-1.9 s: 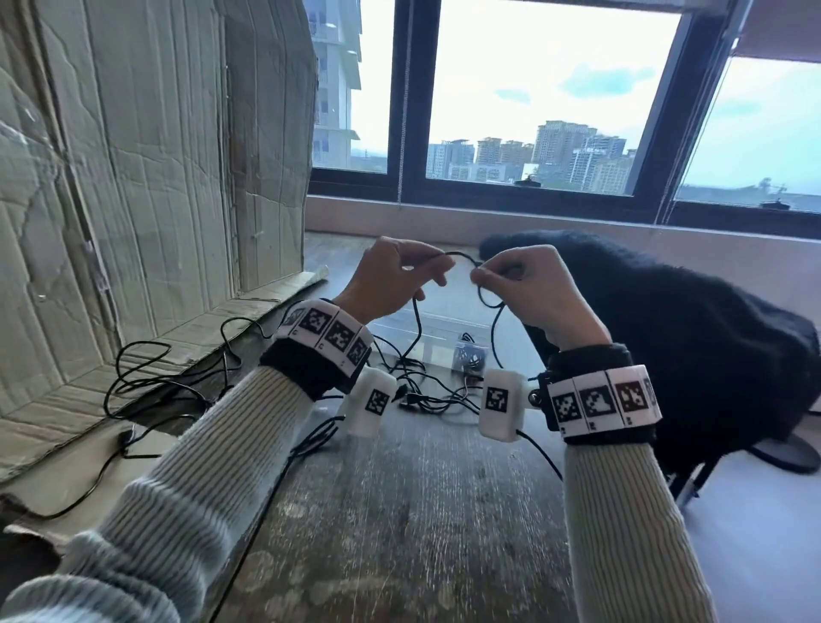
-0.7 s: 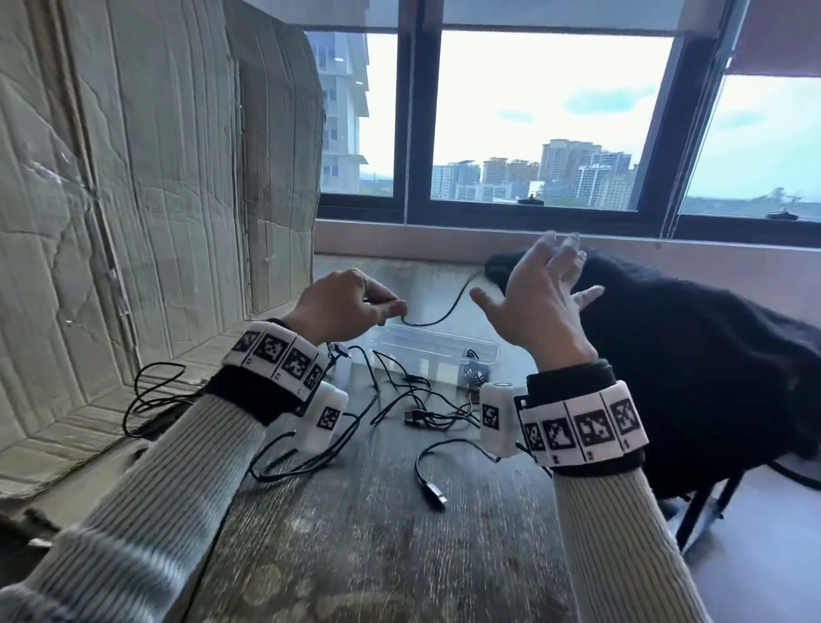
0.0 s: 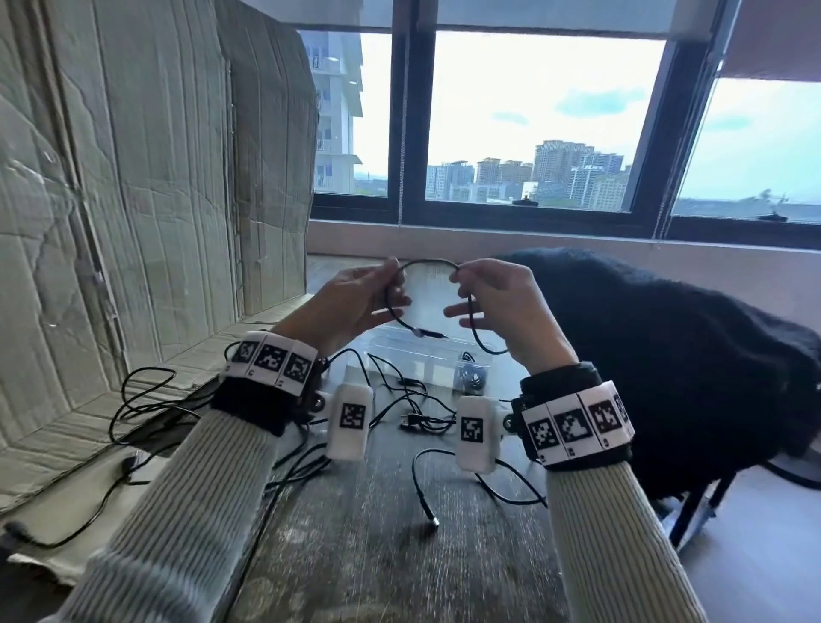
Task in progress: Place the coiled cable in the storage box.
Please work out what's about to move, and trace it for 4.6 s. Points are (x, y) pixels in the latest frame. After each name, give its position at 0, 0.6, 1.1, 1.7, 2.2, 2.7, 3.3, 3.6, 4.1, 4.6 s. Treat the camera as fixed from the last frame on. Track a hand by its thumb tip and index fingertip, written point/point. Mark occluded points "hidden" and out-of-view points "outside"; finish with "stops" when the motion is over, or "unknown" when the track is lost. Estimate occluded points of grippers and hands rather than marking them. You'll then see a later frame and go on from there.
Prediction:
black USB cable: (443, 262) (403, 260) (415, 314) (442, 262) (374, 283) (391, 296) (417, 315) (397, 289) (365, 314) (419, 332)
left hand: (394, 262)/(405, 284) (349, 207)/(373, 218) (423, 255)/(435, 299) (414, 257)/(430, 291) (344, 245)/(370, 248) (388, 256)/(387, 320) (425, 303)/(431, 340) (384, 261)/(417, 280) (341, 231)/(370, 267) (435, 296)/(424, 347)
right hand: (461, 276)/(448, 282) (422, 282)/(412, 292) (432, 312)/(424, 323) (456, 270)/(458, 277) (395, 309)/(388, 323) (395, 309)/(389, 315) (431, 295)/(440, 304) (442, 294)/(438, 295) (402, 340)/(384, 342) (424, 307)/(441, 307)

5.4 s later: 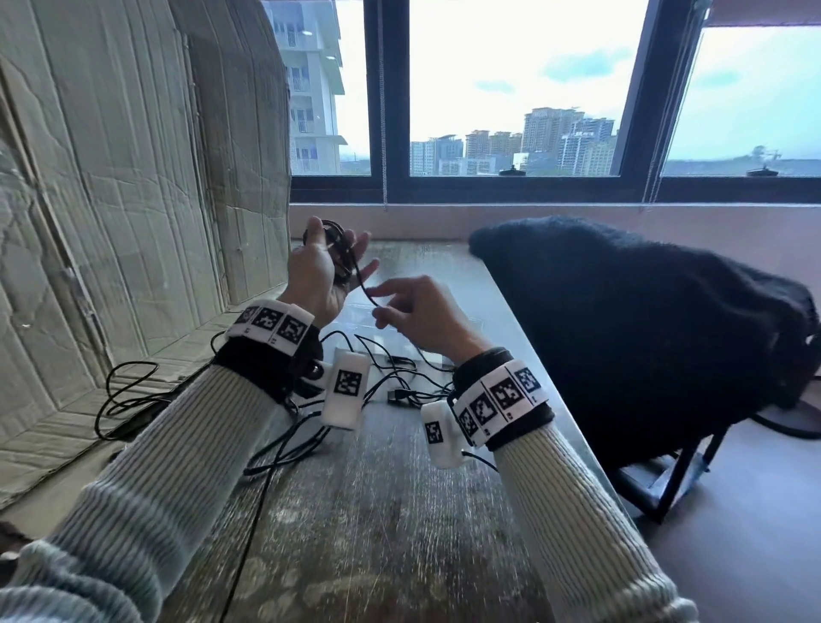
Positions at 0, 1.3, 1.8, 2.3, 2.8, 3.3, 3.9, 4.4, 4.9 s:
black USB cable: (340, 254) (389, 267) (403, 299) (413, 313) (409, 297) (402, 285) (400, 264) (403, 279) (410, 280)
left hand: (316, 221)/(348, 235) (375, 246)/(399, 249) (385, 258)/(409, 321) (399, 256)/(435, 337) (391, 236)/(427, 294) (369, 240)/(401, 279) (396, 213)/(430, 254) (412, 241)/(410, 262) (401, 238)/(409, 263)
right hand: (373, 307)/(369, 290) (435, 288)/(426, 285) (415, 304)/(401, 318) (414, 280)/(423, 276) (426, 282)/(420, 278) (431, 296)/(416, 267) (445, 263)/(438, 249) (414, 287)/(409, 270) (412, 287)/(408, 263)

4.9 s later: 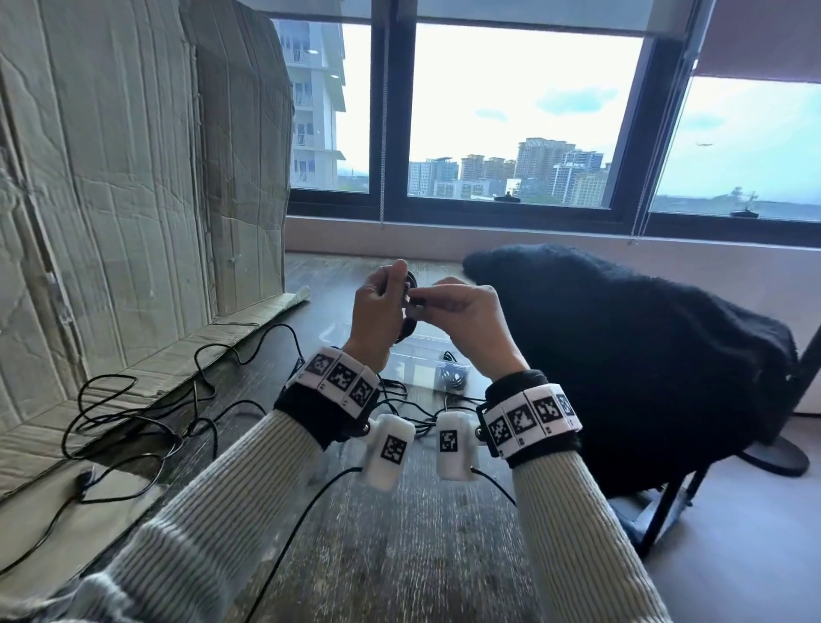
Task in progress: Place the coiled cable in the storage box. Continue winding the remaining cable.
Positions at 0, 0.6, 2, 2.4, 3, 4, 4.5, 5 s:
black USB cable: (408, 306) (421, 301) hidden hidden hidden hidden (422, 374) (421, 372)
left hand: (400, 262)/(408, 288) (415, 263)/(432, 278) unknown
right hand: (409, 312)/(407, 289) (422, 309)/(433, 296) (461, 366)/(462, 365) (461, 367)/(461, 364) (458, 428)/(458, 405) (463, 451)/(467, 427) (466, 447)/(478, 428) (471, 447)/(483, 435)

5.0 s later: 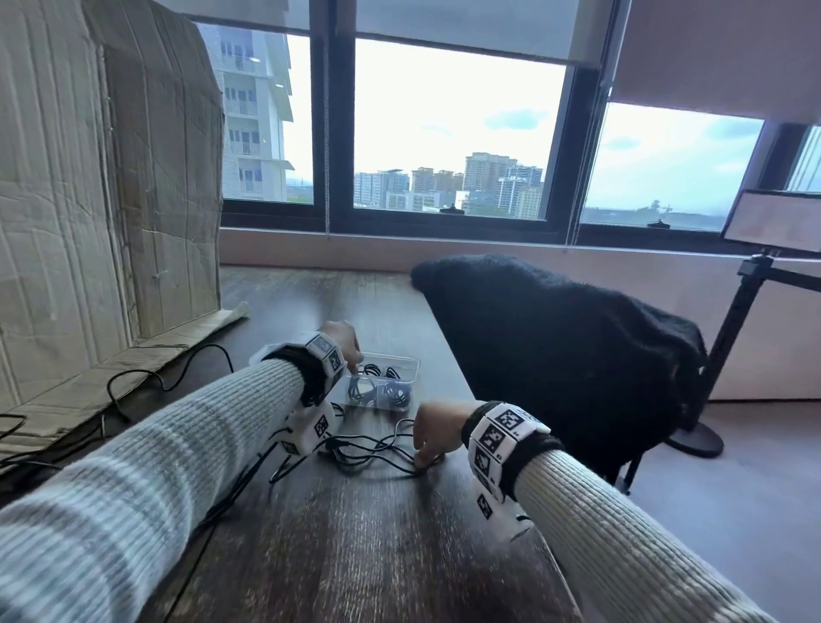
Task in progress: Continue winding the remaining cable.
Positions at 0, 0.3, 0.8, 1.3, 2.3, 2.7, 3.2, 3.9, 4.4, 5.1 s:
black USB cable: (372, 451) (372, 451) (383, 451) (375, 381) (412, 305) (366, 358) (361, 393) (338, 432) (339, 481) (356, 470)
left hand: (363, 358)/(354, 359) (361, 372)/(346, 357) (355, 372)/(346, 362) (372, 354)/(379, 346) (317, 342)/(326, 340) (333, 311)/(349, 334) (312, 312)/(329, 345) (284, 337)/(301, 346) (270, 364)/(287, 363) (338, 441)/(342, 442)
right hand: (413, 461)/(426, 448) (413, 459)/(422, 444) (414, 456)/(434, 447) (400, 328)/(389, 319) (518, 224)/(520, 199) (355, 356)/(346, 335) (341, 352)/(334, 363) (413, 537)/(465, 496) (361, 518)/(358, 511) (371, 400)/(357, 415)

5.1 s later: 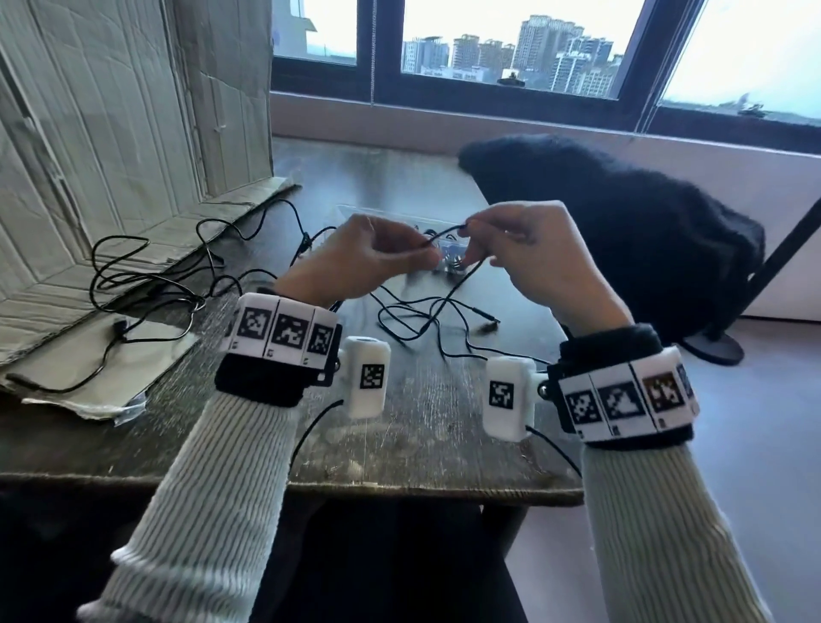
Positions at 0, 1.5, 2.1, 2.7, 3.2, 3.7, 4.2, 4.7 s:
black USB cable: (434, 302) (428, 319) (417, 205) (365, 284) (414, 251) (371, 181) (398, 188) (385, 157)
left hand: (441, 256)/(441, 261) (404, 219)/(419, 251) (359, 191)/(382, 204) (328, 171)/(359, 196) (435, 272)/(420, 293) (316, 136)/(357, 146) (393, 133)/(395, 190) (388, 120)/(398, 155)
right hand: (470, 225)/(457, 237) (415, 247)/(404, 249) (459, 233)/(447, 238) (392, 272)/(386, 293) (427, 223)/(427, 227) (425, 206)/(413, 221) (426, 185)/(416, 209) (442, 159)/(441, 179)

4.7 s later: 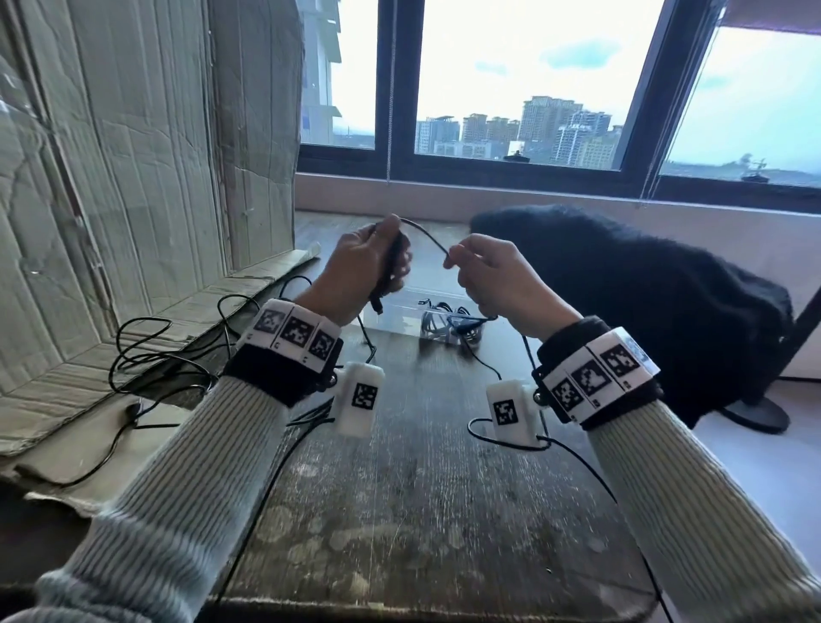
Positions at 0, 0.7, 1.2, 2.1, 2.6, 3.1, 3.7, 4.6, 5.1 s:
black USB cable: (395, 251) (388, 287) (417, 283) (393, 239) (426, 300) (355, 261) (378, 257) (404, 281) (390, 268)
left hand: (399, 217)/(408, 249) (380, 196)/(395, 216) (443, 277)/(420, 321) (379, 191)/(398, 222) (457, 299)/(440, 334) (338, 212)/(367, 239) (369, 208)/(379, 237) (418, 239)/(431, 263) (373, 217)/(387, 235)
right hand: (450, 250)/(450, 270) (429, 321)/(429, 345) (443, 273)/(434, 288) (429, 321)/(419, 336) (436, 273)/(443, 279) (468, 290)/(467, 296) (414, 348)/(401, 348) (486, 273)/(475, 281) (428, 331)/(407, 317)

